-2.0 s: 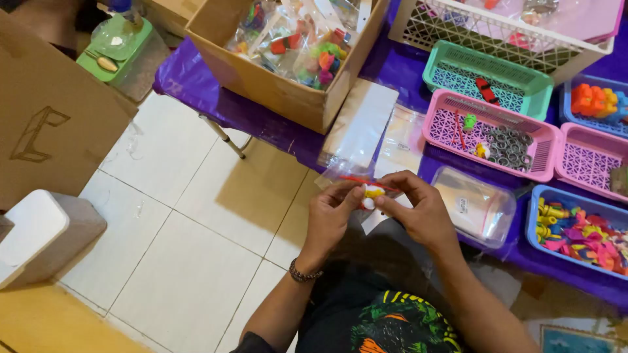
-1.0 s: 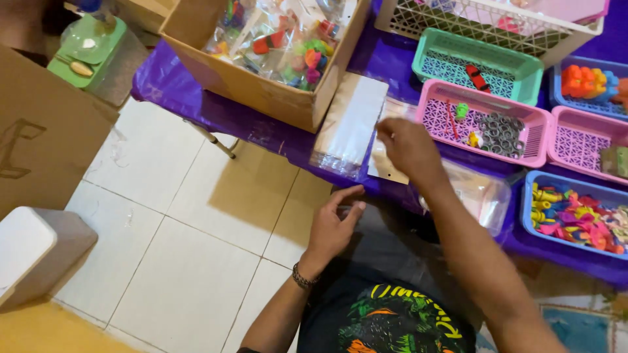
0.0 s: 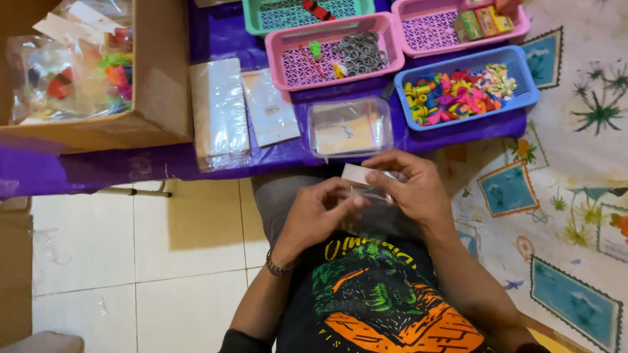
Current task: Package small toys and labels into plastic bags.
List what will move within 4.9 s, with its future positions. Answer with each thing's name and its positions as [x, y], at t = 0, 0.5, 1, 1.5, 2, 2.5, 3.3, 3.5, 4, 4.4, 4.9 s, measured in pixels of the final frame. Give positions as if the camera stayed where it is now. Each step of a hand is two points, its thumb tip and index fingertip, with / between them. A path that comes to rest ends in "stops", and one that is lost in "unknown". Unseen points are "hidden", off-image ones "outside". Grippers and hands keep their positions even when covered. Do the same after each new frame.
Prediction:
clear plastic bag with white header: [367, 190] [351, 178] [361, 207] [369, 206] [362, 195] [363, 190] [363, 197] [363, 199] [365, 200] [357, 197] [347, 185]
left hand: [365, 202]/[363, 195] [334, 180]/[335, 173] [366, 218]/[365, 178] [377, 190]/[372, 182] [370, 206]/[371, 169] [371, 197]/[384, 165] [374, 215]/[372, 156] [379, 221]/[369, 153] [375, 222]/[370, 162] [370, 213]/[365, 161] [355, 194]/[343, 155]
right hand: [366, 176]/[368, 162] [399, 183]/[394, 179] [375, 189]/[373, 179] [389, 180]/[387, 177] [371, 186]/[369, 185] [372, 198]/[369, 191] [370, 222]/[358, 176] [369, 220]/[355, 174] [364, 221]/[351, 187] [363, 218]/[353, 176] [363, 193]/[358, 191]

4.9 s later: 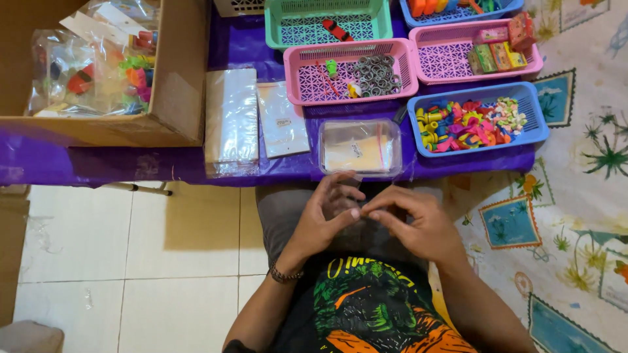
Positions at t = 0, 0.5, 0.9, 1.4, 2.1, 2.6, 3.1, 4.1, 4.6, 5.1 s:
clear plastic bag with white header: [351, 203] [323, 176] [331, 173] [352, 190] [348, 173] [348, 191] [352, 186] [348, 185] [349, 182] [339, 195]
left hand: [359, 213]/[350, 172] [332, 166]/[319, 129] [336, 167]/[327, 130] [366, 201]/[357, 164] [358, 195]/[353, 144] [352, 182]/[350, 149] [366, 202]/[358, 161] [337, 175]/[346, 153] [344, 177]/[354, 152] [347, 190]/[349, 157]
right hand: [367, 214]/[363, 211] [359, 198]/[367, 195] [360, 202]/[363, 194] [365, 197]/[361, 180] [361, 168]/[342, 166] [350, 217]/[339, 173] [360, 191]/[346, 150] [355, 173]/[346, 158] [360, 172]/[353, 161] [347, 163]/[346, 158]

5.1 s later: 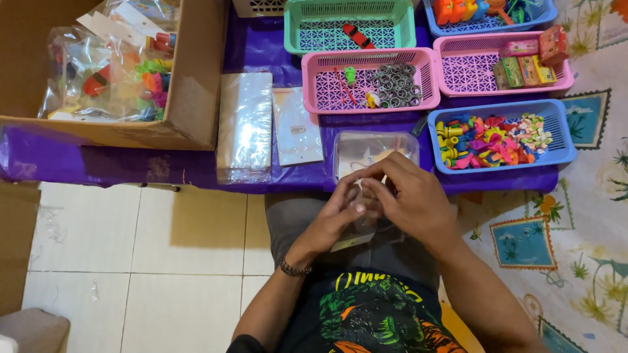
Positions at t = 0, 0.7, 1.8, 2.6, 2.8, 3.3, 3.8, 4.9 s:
clear plastic bag with white header: [353, 212] [354, 206] [355, 222] [361, 228] [359, 227] [361, 228] [369, 236] [371, 237]
small yellow and white toy: [372, 100] [372, 100] [424, 220] [443, 238] [441, 244] [439, 251] [444, 260] [450, 243]
left hand: [362, 207]/[364, 171] [365, 209]/[366, 166] [356, 219]/[362, 178] [353, 231]/[367, 194] [355, 228]/[369, 192] [356, 229]/[370, 193] [361, 237]/[382, 199] [364, 236]/[384, 198]
right hand: [364, 180]/[363, 175] [389, 128]/[389, 117] [441, 243]/[432, 202] [456, 257]/[456, 227] [455, 262]/[456, 236] [450, 269]/[452, 243] [460, 276]/[458, 253] [458, 262]/[465, 228]

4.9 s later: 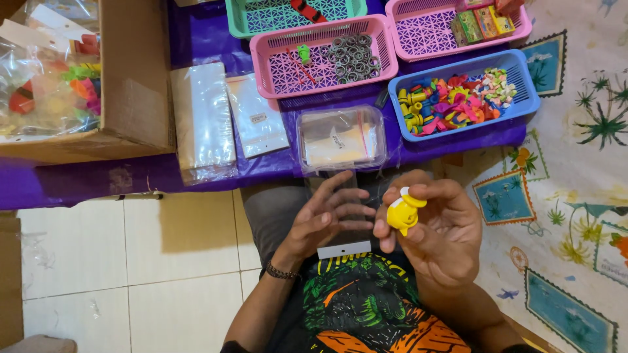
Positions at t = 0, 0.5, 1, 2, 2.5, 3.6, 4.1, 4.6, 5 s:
clear plastic bag with white header: [339, 217] [337, 209] [338, 211] [343, 217] [329, 209] [326, 213] [335, 233] [336, 242] [332, 239]
small yellow and white toy: [403, 212] [402, 205] [393, 220] [347, 215] [333, 227] [328, 217] [338, 244] [342, 253] [340, 250]
small green and white toy: [303, 54] [303, 54] [303, 54] [303, 54] [303, 54] [345, 180] [398, 212] [448, 290] [428, 232]
left hand: [331, 217]/[350, 175] [357, 235]/[353, 181] [355, 237]/[352, 184] [352, 223]/[354, 185] [332, 212]/[330, 173] [319, 200]/[323, 172] [339, 243]/[329, 189] [341, 247]/[327, 198] [340, 241]/[325, 197]
right hand: [413, 230]/[416, 194] [407, 224]/[420, 198] [414, 229]/[403, 206] [350, 188]/[351, 186] [326, 98]/[327, 88] [353, 189]/[346, 165] [409, 226]/[405, 196] [468, 294]/[441, 266] [458, 245]/[458, 164]

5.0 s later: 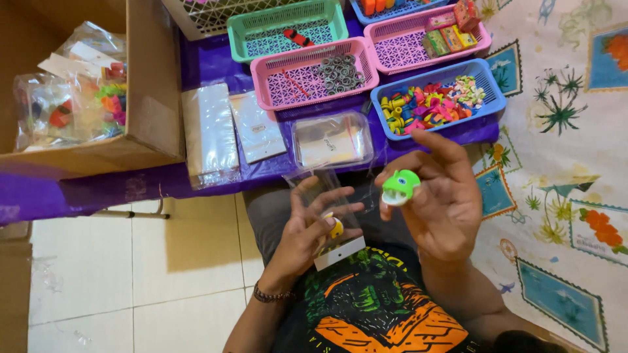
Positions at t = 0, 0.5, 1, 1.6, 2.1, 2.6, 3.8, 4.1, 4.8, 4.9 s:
clear plastic bag with white header: [326, 218] [332, 209] [344, 208] [342, 219] [338, 217] [334, 211] [340, 207] [341, 205] [316, 192] [308, 187]
small yellow and white toy: [334, 227] [336, 221] [343, 219] [348, 232] [337, 233] [327, 227] [333, 217] [339, 216] [312, 201] [306, 199]
small green and white toy: [399, 187] [367, 169] [343, 178] [341, 194] [331, 209] [320, 200] [337, 197] [349, 205] [319, 190] [312, 187]
left hand: [333, 218]/[319, 182] [341, 224]/[328, 180] [347, 225]/[341, 178] [335, 213]/[355, 193] [311, 195]/[348, 178] [321, 199]/[326, 165] [324, 194]/[333, 167] [340, 201]/[344, 180] [307, 186]/[312, 170] [300, 184]/[307, 168]
right hand: [420, 190]/[419, 132] [380, 178]/[383, 152] [347, 180]/[351, 174] [347, 186]/[346, 186] [354, 187]/[354, 170] [336, 193]/[342, 175] [343, 182]/[350, 173] [351, 178]/[370, 133] [310, 92]/[311, 80] [302, 86]/[303, 80]

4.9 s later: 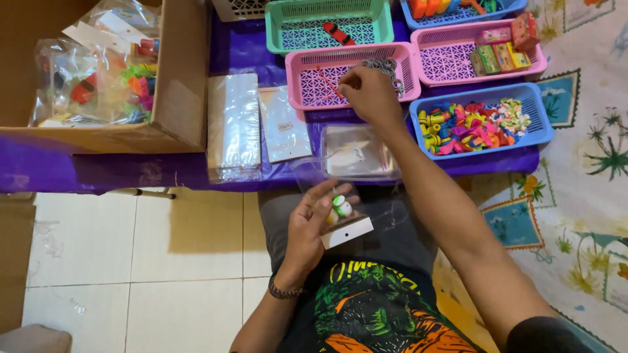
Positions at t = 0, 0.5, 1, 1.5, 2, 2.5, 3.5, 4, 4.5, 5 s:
clear plastic bag with white header: [336, 204] [333, 201] [340, 202] [370, 227] [373, 229] [371, 229] [375, 231] [371, 226] [370, 222] [366, 218]
small yellow and white toy: [332, 216] [324, 204] [330, 203] [363, 234] [368, 238] [364, 240] [363, 239] [362, 239] [363, 233] [359, 230]
small green and white toy: [341, 206] [340, 204] [346, 200] [379, 230] [382, 236] [380, 239] [381, 239] [379, 239] [379, 230] [376, 226]
thin red plastic stick: [330, 83] [321, 81] [367, 100] [405, 167] [414, 185] [384, 195] [373, 220] [365, 218] [363, 220] [360, 216]
left hand: [329, 200]/[335, 182] [334, 201]/[340, 187] [344, 201]/[342, 178] [359, 219]/[371, 192] [362, 224]/[379, 196] [358, 223]/[375, 200] [354, 216]/[374, 191] [350, 220]/[370, 192] [348, 216]/[357, 181] [345, 211]/[363, 190]
right hand: [338, 91]/[339, 84] [333, 92]/[333, 80] [360, 114]/[357, 103] [431, 161]/[430, 154] [436, 170]/[424, 173] [395, 179]/[398, 165] [396, 205]/[369, 188] [387, 198]/[392, 163] [388, 188]/[391, 183] [389, 189]/[388, 172]

